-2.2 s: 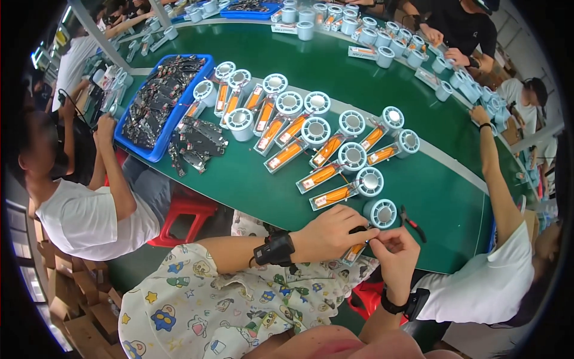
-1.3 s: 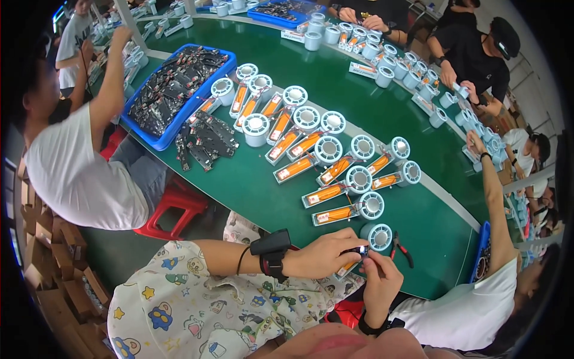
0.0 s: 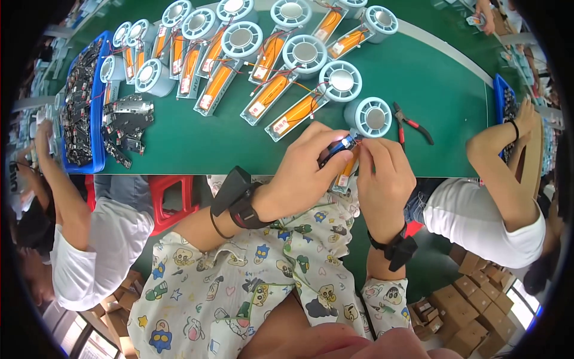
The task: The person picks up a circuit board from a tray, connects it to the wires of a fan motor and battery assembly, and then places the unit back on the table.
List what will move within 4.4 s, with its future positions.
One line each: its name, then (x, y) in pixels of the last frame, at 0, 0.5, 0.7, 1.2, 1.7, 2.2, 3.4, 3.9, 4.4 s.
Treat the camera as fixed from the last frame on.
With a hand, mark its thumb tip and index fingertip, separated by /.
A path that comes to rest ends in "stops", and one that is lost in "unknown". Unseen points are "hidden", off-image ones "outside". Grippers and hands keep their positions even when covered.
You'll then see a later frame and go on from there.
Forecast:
light blue fan assembly with orange battery: (361, 136) (361, 133) (360, 136) (359, 133) (360, 134) (356, 128) (354, 127) outside outside
black circuit board: (337, 148) (339, 146) (339, 149) (340, 146) (345, 142) (343, 163) (354, 152) (359, 67) outside
left hand: (345, 156)/(344, 136) (345, 153)/(346, 133) (351, 156)/(351, 137) (352, 152)/(352, 132) (351, 144)/(353, 129) (341, 147)/(344, 137) (347, 162)/(341, 151) (130, 118)/(129, 102) (122, 150)/(116, 142)
right hand: (363, 147)/(366, 139) (363, 146)/(366, 140) (364, 153)/(368, 143) (359, 153)/(362, 139) (359, 154)/(360, 140) (359, 160)/(361, 134) (360, 167)/(370, 162) (440, 10)/(442, 16) (363, 52)/(374, 27)

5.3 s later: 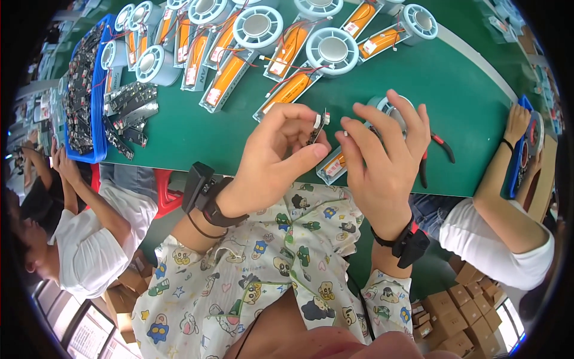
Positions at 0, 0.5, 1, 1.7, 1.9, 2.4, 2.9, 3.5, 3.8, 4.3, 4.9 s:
light blue fan assembly with orange battery: (363, 139) (376, 134) (372, 135) (371, 131) (371, 131) (371, 135) (363, 137) (350, 142) stops
black circuit board: (317, 128) (330, 142) (335, 143) (334, 143) (333, 143) (327, 156) (340, 156) hidden hidden hidden hidden
left hand: (321, 154)/(317, 123) (335, 166)/(341, 116) (337, 167)/(340, 122) (334, 166)/(340, 121) (334, 166)/(340, 121) (326, 176)/(339, 141) (338, 173)/(350, 144) (359, 171)/(377, 141) (357, 174)/(379, 146) (351, 181)/(371, 160) (364, 181)/(375, 155)
right hand: (351, 136)/(351, 121) (360, 134)/(361, 126) (359, 137)/(364, 134) (359, 136)/(363, 135) (357, 137)/(363, 136) (355, 159)/(356, 145) (368, 170)/(369, 144) outside outside outside unknown

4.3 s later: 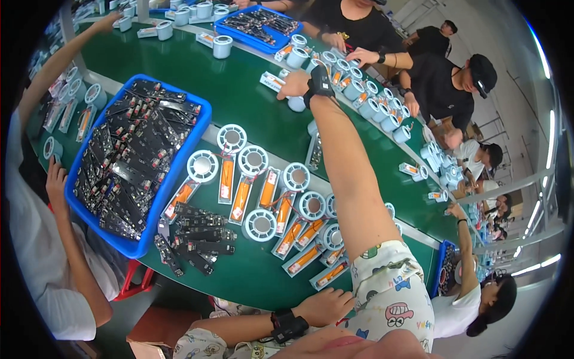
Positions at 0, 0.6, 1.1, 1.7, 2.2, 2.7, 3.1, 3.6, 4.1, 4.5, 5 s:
light blue fan assembly with orange battery: (314, 72) (433, 162) (402, 232) stops
light blue fan assembly with orange battery: (285, 92) (412, 185) (392, 253) (399, 251) stops
light blue fan assembly with orange battery: (414, 171) (414, 171) (414, 171) (392, 153) (388, 158) (396, 272) (399, 263) (404, 273) stops
red and black pliers: (384, 289) (384, 289) (384, 289) (384, 289) (384, 289) hidden hidden hidden (389, 281) (397, 289) (397, 289)
left hand: (339, 312)/(351, 300) (347, 311)/(355, 298) (345, 310)/(356, 296) (343, 314)/(354, 298) (343, 313)/(355, 297) (333, 314)/(346, 299) (323, 314)/(333, 298) (326, 316)/(336, 300) (332, 313)/(337, 297) (336, 307)/(338, 296) (330, 321)/(335, 302)
right hand: (278, 98)/(288, 86) (418, 193)/(421, 186) (398, 257)/(398, 248) (407, 161)/(405, 149) (394, 168)/(389, 160) (392, 279)/(393, 271) (391, 267)/(393, 258) (382, 283)/(388, 275) (386, 280)/(389, 276) (330, 313)/(337, 308) (346, 308)/(352, 305)

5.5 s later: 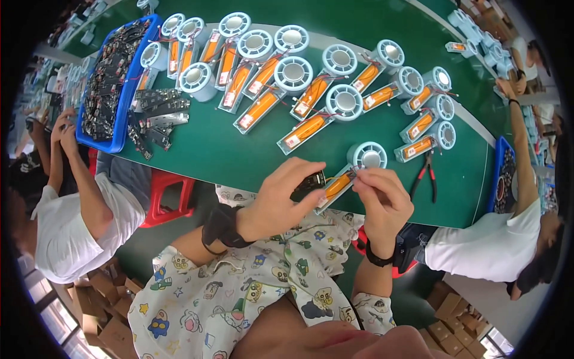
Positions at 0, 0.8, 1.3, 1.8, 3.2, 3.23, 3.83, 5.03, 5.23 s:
light blue fan assembly with orange battery: (351, 174) (336, 186) (336, 186) (336, 186) (350, 180) stops
black circuit board: (309, 186) (325, 191) (324, 190) (329, 192) (321, 188) (320, 188) (331, 186) (337, 187) (337, 186)
left hand: (323, 198)/(324, 164) (334, 195)/(342, 175) (334, 197)/(343, 176) (335, 201)/(346, 179) (329, 200)/(344, 175) (329, 200)/(344, 175) (337, 194)/(348, 173) (342, 197)/(354, 179) (342, 198)/(354, 179)
right hand: (357, 183)/(361, 175) (343, 185)/(342, 176) (345, 186)/(346, 175) (350, 186)/(350, 179) (346, 194)/(343, 190) (346, 193)/(343, 189) (351, 186)/(350, 181) (361, 190)/(371, 172) (361, 189)/(365, 179)

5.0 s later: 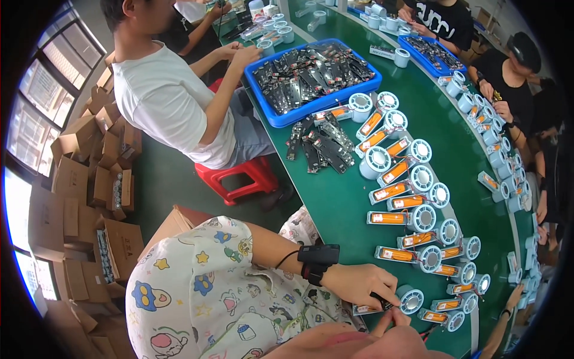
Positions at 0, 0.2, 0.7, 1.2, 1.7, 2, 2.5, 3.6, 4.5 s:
black circuit board: (381, 301) (382, 300) (379, 298) (377, 295) (374, 293) (367, 303) (373, 295) (377, 299) hidden
left hand: (377, 308)/(396, 304) (377, 309)/(395, 304) (379, 309)/(393, 306) (372, 319)/(389, 313) (372, 304)/(393, 294) (362, 307)/(383, 303) (364, 301)/(385, 301) (369, 297)/(389, 302) (367, 299)/(386, 304)
right hand: (382, 314)/(398, 309) (389, 313)/(397, 309) (386, 310)/(396, 305) (384, 321)/(389, 321) (389, 311)/(400, 311) (386, 307)/(395, 307) (381, 309)/(386, 308) (383, 307)/(394, 300) (375, 311)/(392, 308)

